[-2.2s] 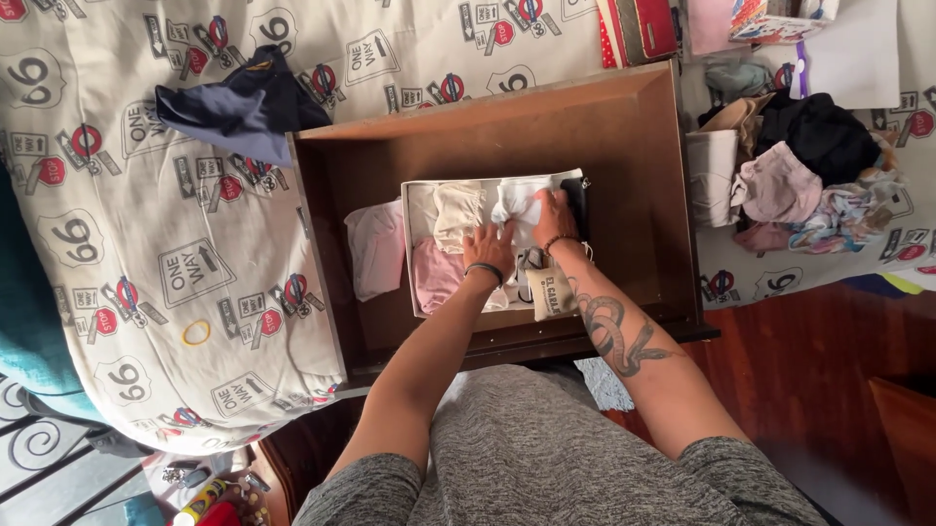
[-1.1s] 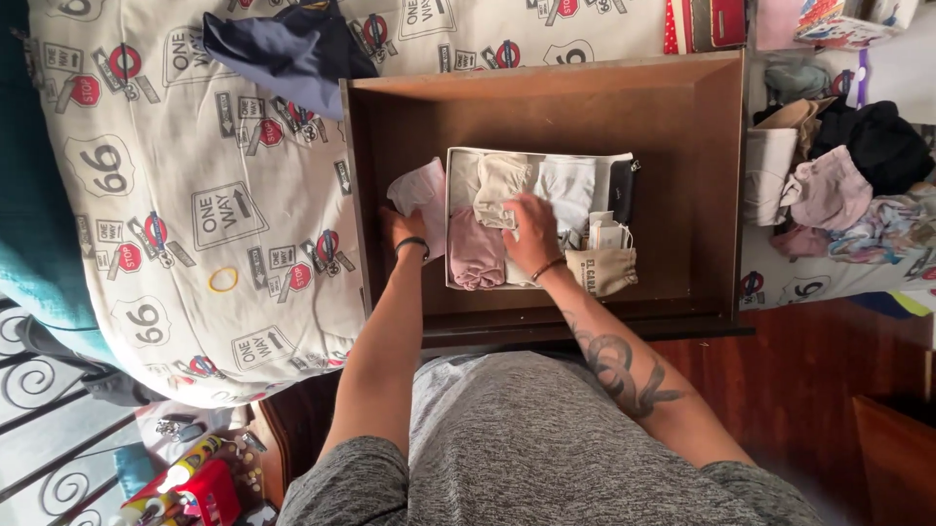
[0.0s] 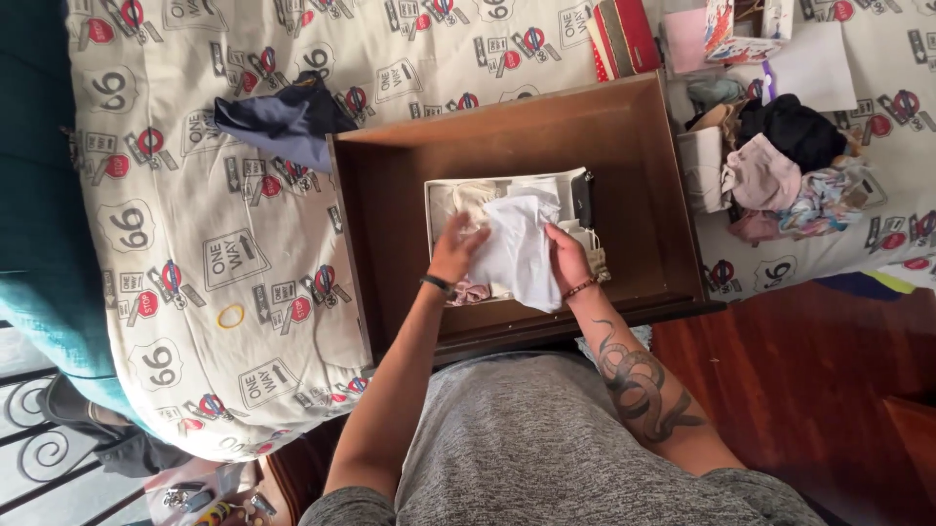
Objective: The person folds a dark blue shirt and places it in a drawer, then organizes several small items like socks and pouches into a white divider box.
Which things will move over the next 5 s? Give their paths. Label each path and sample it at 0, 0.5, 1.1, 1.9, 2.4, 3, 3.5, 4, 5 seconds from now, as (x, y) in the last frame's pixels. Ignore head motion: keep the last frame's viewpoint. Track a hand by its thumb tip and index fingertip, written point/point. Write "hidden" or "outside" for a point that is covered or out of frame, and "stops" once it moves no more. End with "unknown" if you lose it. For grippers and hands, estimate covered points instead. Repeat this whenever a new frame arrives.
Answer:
white ribbed garment: (518, 250) (510, 253) (517, 259) (505, 246) (518, 246) (515, 242) (519, 254) (522, 279) (523, 203)
left hand: (481, 239)/(471, 214) (507, 264)/(502, 245) (489, 256)/(497, 235) (492, 239)/(505, 225) (498, 251)/(499, 258) (501, 247)/(500, 258) (494, 249)/(489, 238) (524, 253)/(524, 248) (509, 190)/(502, 195)
right hand: (542, 226)/(533, 219) (522, 251)/(523, 238) (548, 234)/(540, 243) (523, 233)/(517, 236) (530, 232)/(529, 238) (538, 230)/(538, 239) (536, 240)/(546, 255) (530, 251)/(551, 267) (544, 200)/(550, 186)

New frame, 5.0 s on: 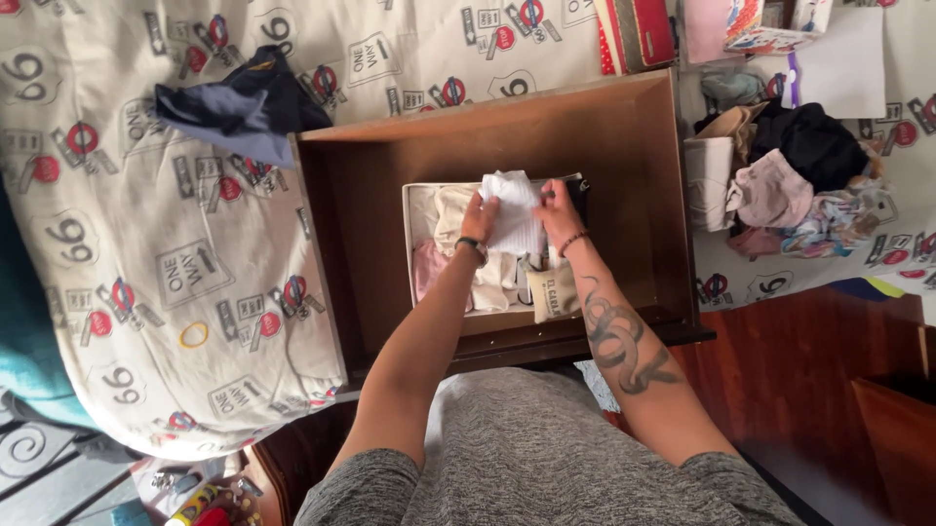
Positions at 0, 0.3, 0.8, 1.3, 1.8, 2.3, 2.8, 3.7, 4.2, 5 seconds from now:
white ribbed garment: (510, 210) (518, 209) (518, 211) (518, 213) (440, 172) stops
white divider box: (493, 247) (493, 247) (493, 247) (493, 247) (493, 247) (495, 248) (442, 219) (417, 206) stops
beige drawstring pouch: (553, 294) (553, 294) (553, 294) (553, 294) (553, 294) (549, 312) (487, 282) (475, 253) (486, 249) (482, 223)
left hand: (496, 197)/(489, 198) (506, 202)/(501, 198) (509, 223)/(503, 192) (516, 250)/(510, 196) (473, 275)/(466, 236) (446, 314)/(421, 290) (398, 287)/(367, 270) (447, 293)/(427, 262) (462, 288)/(450, 258) (466, 259)/(455, 225)
right hand: (534, 208)/(541, 193) (545, 206)/(542, 209) (538, 225)/(529, 197) (527, 235)/(521, 194) (573, 265)/(592, 235) (546, 300)/(587, 268) (496, 266)/(527, 243) (495, 242)/(509, 241) (506, 241)/(516, 239) (481, 226)/(497, 207)

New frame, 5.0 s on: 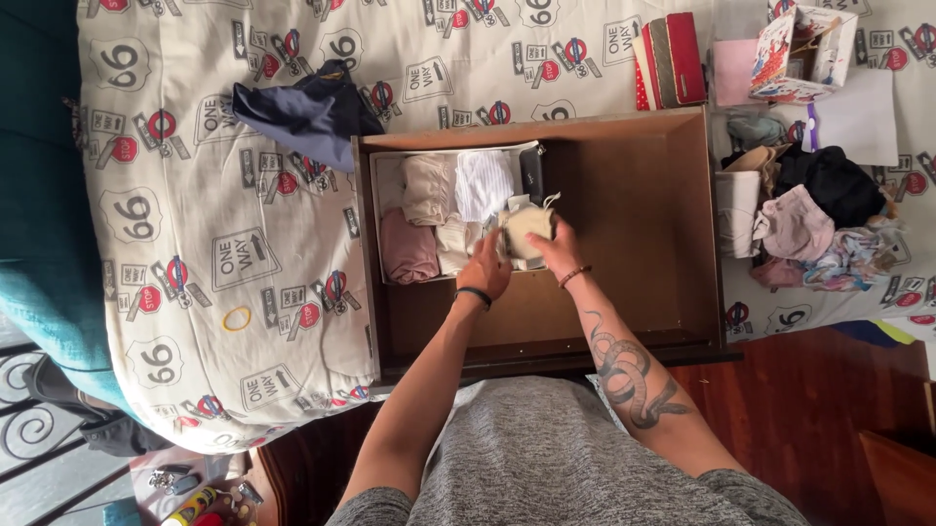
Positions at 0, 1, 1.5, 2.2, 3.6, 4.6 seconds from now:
beige drawstring pouch: (526, 229) (527, 168) stops
left hand: (509, 263)/(500, 230) (508, 208)/(500, 182) (502, 210)/(495, 179) (545, 235)/(540, 195) (643, 370)/(646, 330) (722, 264)/(718, 225)
right hand: (525, 232)/(539, 217) (535, 169)/(542, 172) (533, 158)/(549, 163) (597, 214)/(606, 218) (729, 354)/(739, 360) (796, 253)/(792, 251)

